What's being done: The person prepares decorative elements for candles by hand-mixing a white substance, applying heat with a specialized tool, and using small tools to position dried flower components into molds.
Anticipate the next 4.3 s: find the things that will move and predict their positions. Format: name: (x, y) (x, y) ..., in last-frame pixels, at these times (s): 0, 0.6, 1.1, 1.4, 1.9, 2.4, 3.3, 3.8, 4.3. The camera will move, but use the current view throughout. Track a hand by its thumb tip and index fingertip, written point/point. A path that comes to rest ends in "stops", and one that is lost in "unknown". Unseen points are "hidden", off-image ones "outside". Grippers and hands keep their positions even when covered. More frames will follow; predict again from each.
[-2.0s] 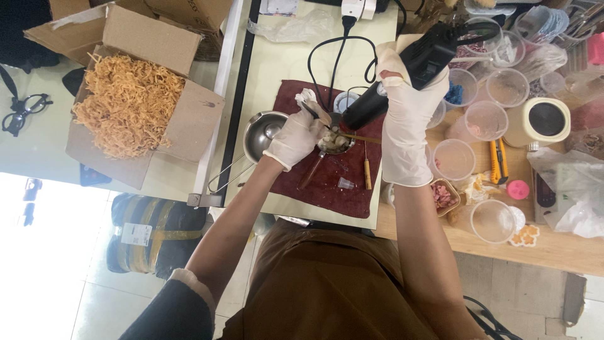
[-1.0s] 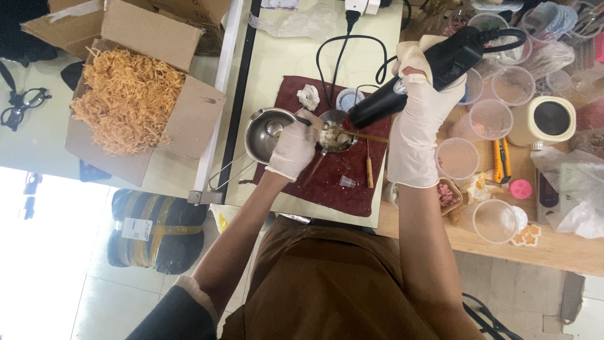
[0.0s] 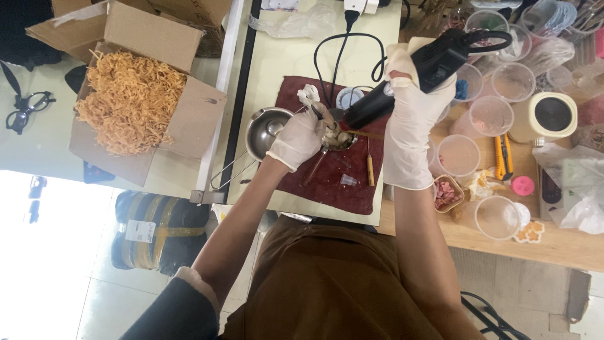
black heat gun: (408, 82) (421, 83) (421, 79) (419, 74) (414, 70) (404, 71) (437, 97) (452, 140) (437, 138)
thin black-handled tool: (318, 113) (319, 106) (320, 109) (321, 111) (317, 105) (312, 101) (326, 116) (330, 118) (335, 121)
left hand: (320, 122)/(325, 117) (326, 114)/(324, 114) (329, 113)/(326, 86) (331, 114)/(327, 84) (327, 109)/(325, 78) (321, 104)/(319, 77) (322, 105)/(325, 108) (324, 108)/(328, 111) (329, 103)/(332, 114)
right hand: (396, 70)/(419, 53) (415, 64)/(440, 55) (415, 63)/(441, 45) (409, 61)/(439, 43) (405, 61)/(435, 41) (392, 61)/(422, 40) (445, 84)/(481, 71) (448, 129)/(473, 110) (432, 133)/(460, 113)

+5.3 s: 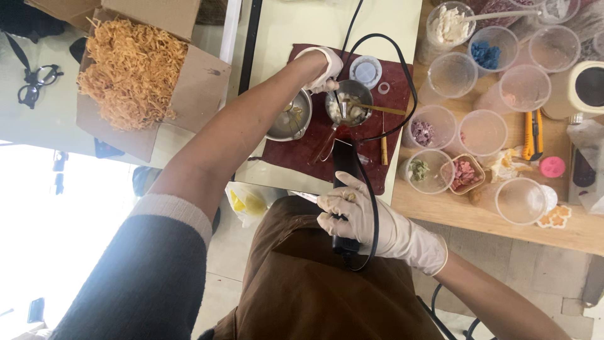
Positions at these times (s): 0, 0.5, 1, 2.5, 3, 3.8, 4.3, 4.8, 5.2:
black heat gun: (346, 189) (348, 189) (350, 186) (435, 53) (402, 27) (401, 24) (404, 10) outside outside
thin black-handled tool: (336, 96) (335, 96) (336, 98) (340, 59) (336, 73) (335, 77) (326, 95) (323, 94) (324, 99)
left hand: (331, 73)/(334, 84) (332, 73)/(334, 84) (332, 73)/(335, 84) (340, 68)/(333, 54) (342, 75)/(336, 68) (343, 80)/(338, 70) (334, 94)/(330, 90) (329, 95)/(322, 90) (334, 100)/(329, 97)
right hand: (334, 232)/(323, 222) (337, 229)/(326, 220) (338, 227)/(328, 218) (419, 66)/(444, 18) (394, 30)/outside (388, 34)/outside outside outside outside

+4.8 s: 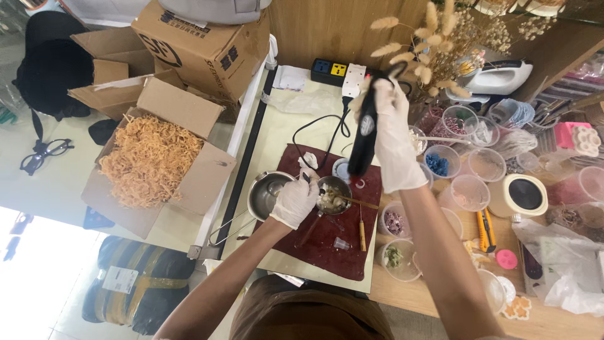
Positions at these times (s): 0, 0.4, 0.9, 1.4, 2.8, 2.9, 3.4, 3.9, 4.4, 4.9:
black heat gun: (365, 127) (345, 102) (323, 113) (333, 131) (326, 130) stops
thin black-handled tool: (308, 179) (310, 184) (305, 188) (301, 189) (303, 164) (309, 159) (307, 169) (298, 169) (303, 181) (314, 197)
small metal piping nozzle: (322, 192) (323, 193) (325, 196) (322, 196) (340, 180) (350, 177) (354, 182) (335, 181) (342, 187) (347, 196)
crumpled white tissue: (308, 161) (308, 161) (308, 161) (308, 161) (375, 163) (381, 172) (349, 188) (343, 189) (344, 195) (347, 208)
left hand: (313, 181)/(307, 176) (317, 186)/(313, 183) (313, 186)/(311, 183) (307, 186)/(305, 181) (313, 163)/(315, 163) (317, 158)/(322, 158) (310, 162)/(316, 162) (308, 168)/(313, 168) (312, 176)/(313, 172) (333, 197)/(326, 190)
right hand: (379, 76)/(365, 82) (314, 89)/(334, 74) (301, 113)/(311, 92) (313, 92)/(315, 96) (389, 167)/(389, 158) (391, 182)/(394, 166) (361, 197)/(355, 169) (354, 186)/(342, 179) (356, 184)/(349, 176) (360, 171)/(350, 188)

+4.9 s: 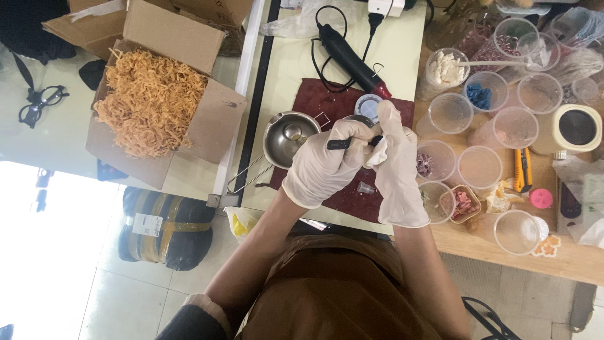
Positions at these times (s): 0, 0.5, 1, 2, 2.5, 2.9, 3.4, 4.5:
thin black-handled tool: (343, 144) (332, 138) (342, 86) (333, 107) stops
small metal piping nozzle: (377, 141) (378, 129) (420, 133) (359, 130) hidden hidden hidden hidden
crumpled white tissue: (377, 154) (377, 150) (414, 153) (354, 142) (349, 144) (346, 146) hidden hidden
left hand: (367, 143)/(359, 136) (345, 134)/(347, 132) (327, 90)/(321, 95) (350, 134)/(352, 120) (351, 135)/(355, 127) (343, 111)/(355, 118) (361, 130)/(368, 115) (348, 131)/(356, 103)
right hand: (394, 110)/(380, 131) (382, 106)/(367, 113) (426, 110)/(408, 117) (373, 127)/(364, 125) (351, 142)/(361, 108) (389, 125)/(373, 97) (371, 126)/(378, 96) (342, 115)/(371, 82)

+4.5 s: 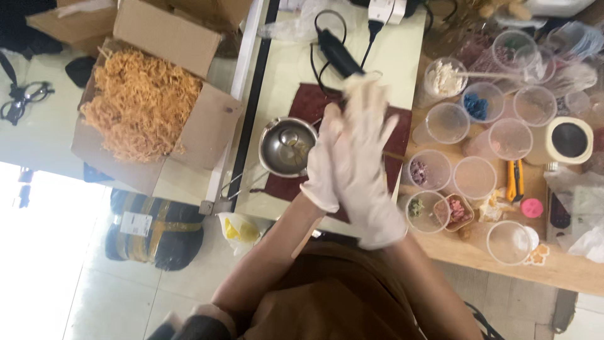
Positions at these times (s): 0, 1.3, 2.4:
crumpled white tissue: hidden (344, 136) (352, 148)
left hand: (346, 137)/(355, 108) (306, 105)/(360, 91) (309, 138)/(340, 137)
right hand: (340, 119)/(369, 87) (353, 153)/(361, 137) (353, 168)/(367, 167)

